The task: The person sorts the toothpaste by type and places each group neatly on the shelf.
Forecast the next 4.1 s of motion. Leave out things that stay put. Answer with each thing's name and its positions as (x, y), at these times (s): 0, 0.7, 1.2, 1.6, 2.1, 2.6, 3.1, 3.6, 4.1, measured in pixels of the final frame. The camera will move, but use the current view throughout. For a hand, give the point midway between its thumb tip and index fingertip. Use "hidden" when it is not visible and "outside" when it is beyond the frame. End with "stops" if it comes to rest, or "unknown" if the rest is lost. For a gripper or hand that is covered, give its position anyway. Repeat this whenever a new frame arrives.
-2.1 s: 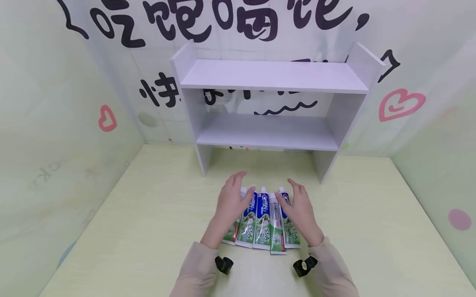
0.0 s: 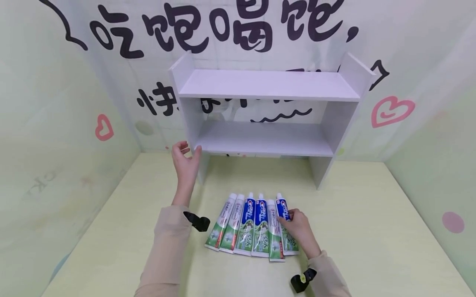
blue and green Crest toothpaste tube: (286, 225) (286, 227) (287, 225) (289, 217) (288, 208) (290, 195) (300, 174) (312, 153) (319, 129)
right hand: (276, 215) (276, 218) (277, 217) (279, 210) (279, 200) (281, 186) (291, 165) (302, 144) (308, 118)

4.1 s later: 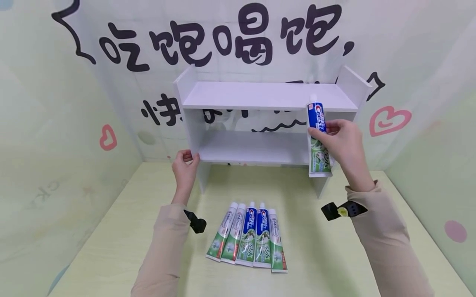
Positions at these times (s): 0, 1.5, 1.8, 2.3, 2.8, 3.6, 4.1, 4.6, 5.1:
blue and green Crest toothpaste tube: (318, 137) (316, 90) (315, 94) stops
right hand: (308, 127) (307, 86) (307, 88) (314, 85) (309, 89) (290, 130) (276, 173) (274, 197) (269, 212)

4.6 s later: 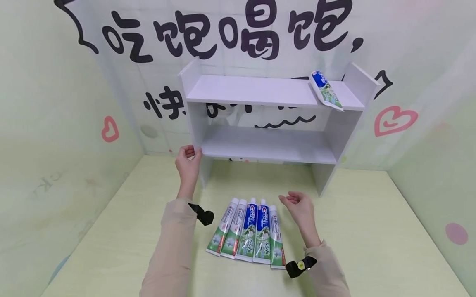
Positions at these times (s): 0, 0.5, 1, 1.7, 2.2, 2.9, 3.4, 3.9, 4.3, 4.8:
white and green toothpaste tube: (276, 238) (276, 238) (276, 238) (276, 237) (277, 238) (280, 228) (284, 206) (294, 182) (298, 168) (300, 157)
right hand: (276, 195) (271, 210) (268, 221) (267, 232) (267, 233) (271, 222) (275, 200) (285, 177) (291, 164) (294, 151)

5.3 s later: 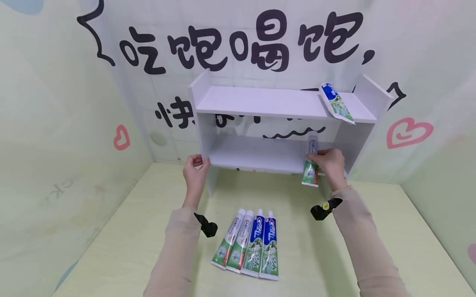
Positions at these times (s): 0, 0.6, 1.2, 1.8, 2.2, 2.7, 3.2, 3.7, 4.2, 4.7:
right hand: (304, 156) (306, 152) (306, 153) (308, 150) (307, 147) (301, 152) (292, 162) (286, 177) (274, 201) (267, 219)

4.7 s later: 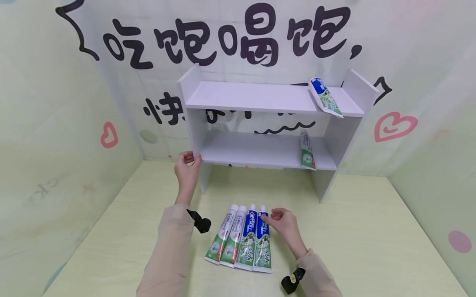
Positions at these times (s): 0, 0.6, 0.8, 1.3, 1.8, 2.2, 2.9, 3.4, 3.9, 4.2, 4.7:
blue and green Crest toothpaste tube: (263, 240) (263, 240) (262, 240) (263, 240) (263, 239) (265, 228) (265, 207) (265, 189) (266, 169) (267, 158) (274, 136)
right hand: (259, 214) (255, 227) (255, 229) (254, 232) (255, 229) (257, 218) (257, 197) (258, 178) (259, 158) (261, 148) (267, 125)

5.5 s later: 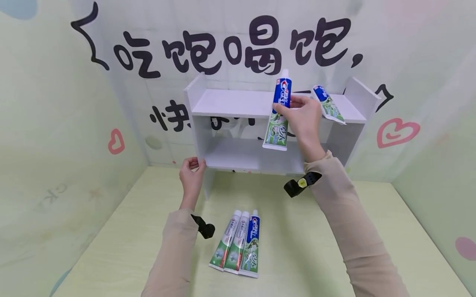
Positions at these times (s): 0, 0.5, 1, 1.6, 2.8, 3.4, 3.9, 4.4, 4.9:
blue and green Crest toothpaste tube: (280, 111) (281, 98) stops
right hand: (274, 101) (274, 89) (273, 91) (277, 89) (280, 113) (274, 118) (270, 146) (264, 171) (257, 195)

